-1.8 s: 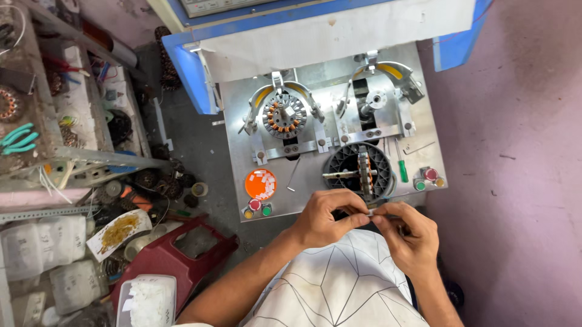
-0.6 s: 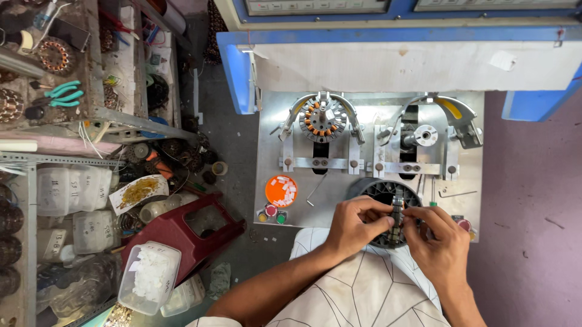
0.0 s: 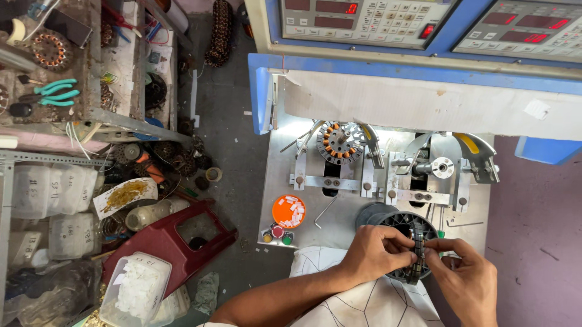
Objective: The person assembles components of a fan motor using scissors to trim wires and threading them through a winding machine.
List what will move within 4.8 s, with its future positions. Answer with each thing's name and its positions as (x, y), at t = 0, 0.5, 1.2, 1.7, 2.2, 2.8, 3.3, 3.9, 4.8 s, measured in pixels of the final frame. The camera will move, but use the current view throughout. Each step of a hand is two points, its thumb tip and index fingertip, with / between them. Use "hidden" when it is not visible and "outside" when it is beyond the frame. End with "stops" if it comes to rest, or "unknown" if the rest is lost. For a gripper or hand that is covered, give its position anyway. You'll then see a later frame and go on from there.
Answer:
copper-wound stator with shaft: (417, 251) (411, 252) (408, 256) (409, 251) (417, 243) (413, 230) (413, 230) (413, 230) (411, 250)
left hand: (413, 258)/(410, 247) (406, 249)/(408, 247) (404, 252)/(402, 252) (404, 258)/(398, 248) (415, 272)/(412, 253) (471, 289)/(477, 281) (444, 250)/(448, 248) (434, 258)/(435, 256) (413, 284)/(430, 231)
right hand: (431, 252)/(431, 246) (426, 256)/(427, 249) (418, 258)/(418, 252) (422, 262)/(422, 255) (421, 280)/(417, 249) (472, 242)/(423, 247) (445, 259)/(450, 255) (434, 258)/(442, 257) (425, 250)/(428, 244)

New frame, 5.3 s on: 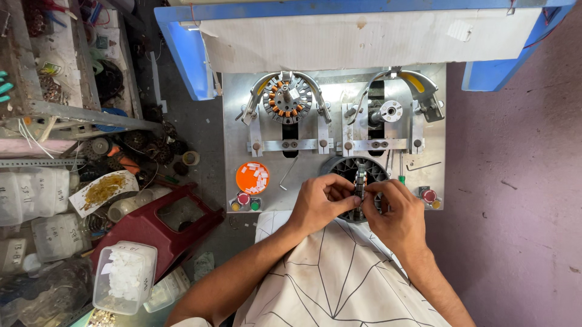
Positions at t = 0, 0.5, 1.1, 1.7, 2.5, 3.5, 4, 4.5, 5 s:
copper-wound stator with shaft: (360, 189) (358, 190) (354, 194) (352, 190) (373, 187) (373, 187) (373, 187) (373, 187) (366, 197)
small white insulation piece: hidden hidden hidden hidden hidden (339, 216) (348, 195) (371, 205) (375, 189)
left hand: (358, 202)/(352, 191) (350, 190)/(353, 189) (348, 194)/(351, 191) (356, 216)/(351, 199) (378, 233)/(381, 214) (337, 212)/(331, 210) (345, 194)/(346, 187) (365, 210)/(365, 205) (368, 229)/(365, 163)
right hand: (368, 194)/(370, 187) (371, 194)/(373, 188) (362, 198)/(365, 193) (368, 205)/(369, 199) (413, 173)/(363, 174) (357, 203)/(335, 209) (354, 199)/(354, 192) (375, 208)/(379, 207) (381, 196)/(383, 185)

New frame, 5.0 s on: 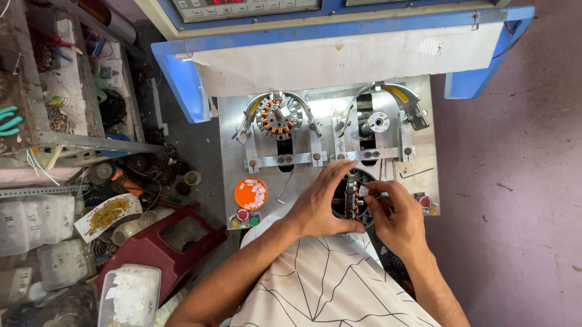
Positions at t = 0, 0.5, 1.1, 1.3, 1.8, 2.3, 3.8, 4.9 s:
copper-wound stator with shaft: (351, 197) (352, 203) (349, 193) (350, 193) (351, 195) (349, 197) (346, 195) (352, 185)
small white insulation piece: (363, 191) hidden hidden hidden (355, 197) (352, 199) hidden hidden
left hand: (359, 229)/(349, 166) (359, 237)/(360, 179) (347, 206)/(343, 193) (347, 205)/(343, 194) (344, 194)/(347, 193) (343, 196)/(346, 195) (344, 218)/(339, 203) (357, 244)/(361, 237)
right hand: (369, 198)/(370, 187) (365, 204)/(362, 195) (358, 194)/(361, 191) (358, 195)/(361, 190) (363, 198)/(365, 193) (360, 199)/(362, 194) (348, 227)/(355, 201) (393, 203)/(351, 201)

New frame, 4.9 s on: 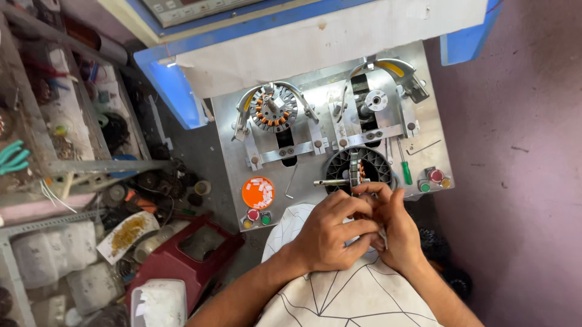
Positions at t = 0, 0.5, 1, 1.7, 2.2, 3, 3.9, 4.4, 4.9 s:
copper-wound stator with shaft: (356, 173) (356, 173) (356, 173) (356, 173) (360, 188) (358, 183) (357, 169) (354, 174) (351, 178)
small white insulation piece: hidden hidden (357, 198) (364, 212) (366, 174) hidden hidden (366, 176) (359, 177)
left hand: (371, 236)/(374, 229) (357, 240)/(360, 234) (359, 199)/(359, 190) (358, 214)/(355, 211) (372, 222)/(361, 153) (372, 216)/(360, 155) (358, 184)/(354, 176) (350, 176)/(352, 175) (348, 177)/(350, 176)
right hand: (404, 188)/(361, 192) (363, 194)/(337, 207) (362, 203)/(364, 197) (367, 211)/(373, 207) (371, 179)/(374, 169) (371, 178)/(366, 172) (372, 173)/(374, 169) (374, 179)/(377, 172) (365, 179)/(366, 174)

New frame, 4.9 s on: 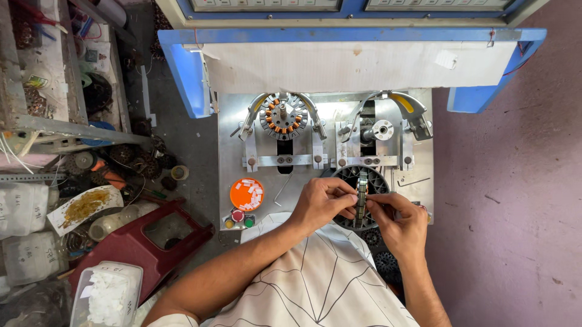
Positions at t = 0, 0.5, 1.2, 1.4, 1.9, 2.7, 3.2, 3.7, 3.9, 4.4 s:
copper-wound stator with shaft: (361, 199) (359, 200) (361, 201) (359, 201) (361, 199) (380, 194) stops
left hand: (355, 197)/(356, 197) (353, 203)/(352, 198) (356, 214)/(355, 201) (355, 220)/(355, 201) (354, 219)/(354, 204) (369, 239)/(376, 234) (369, 216)/(369, 206) (359, 209)/(359, 204) stops
right hand: (370, 202)/(372, 197) (370, 203)/(371, 200) (365, 210)/(370, 202) (356, 231)/(368, 203) (357, 231)/(366, 202) (400, 194)/(358, 200) (381, 202)/(371, 204) (368, 204)/(369, 202) (366, 210)/(367, 205) (366, 209)/(370, 206)

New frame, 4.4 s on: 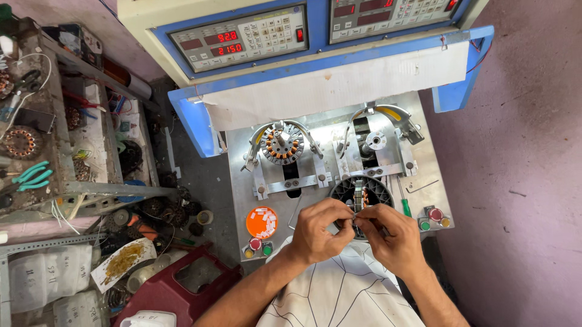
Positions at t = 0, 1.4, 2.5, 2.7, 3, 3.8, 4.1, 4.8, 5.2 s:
copper-wound stator with shaft: (359, 199) (356, 212) (357, 213) (356, 216) (357, 215) (358, 214) (358, 210) (357, 213) (362, 205)
left hand: (349, 221)/(349, 218) (359, 226)/(351, 211) (350, 213)/(352, 211) (349, 212)/(352, 211) (350, 216)/(351, 214) (351, 218)/(349, 214) (355, 237)/(351, 219) (355, 236)/(350, 216) (367, 263)/(370, 263)
right hand: (359, 220)/(362, 216) (364, 217)/(363, 208) (365, 218)/(367, 211) (363, 218)/(365, 212) (366, 219)/(368, 215) (369, 222)/(373, 214) (366, 239)/(370, 219) (361, 243)/(364, 218) (398, 218)/(361, 228)

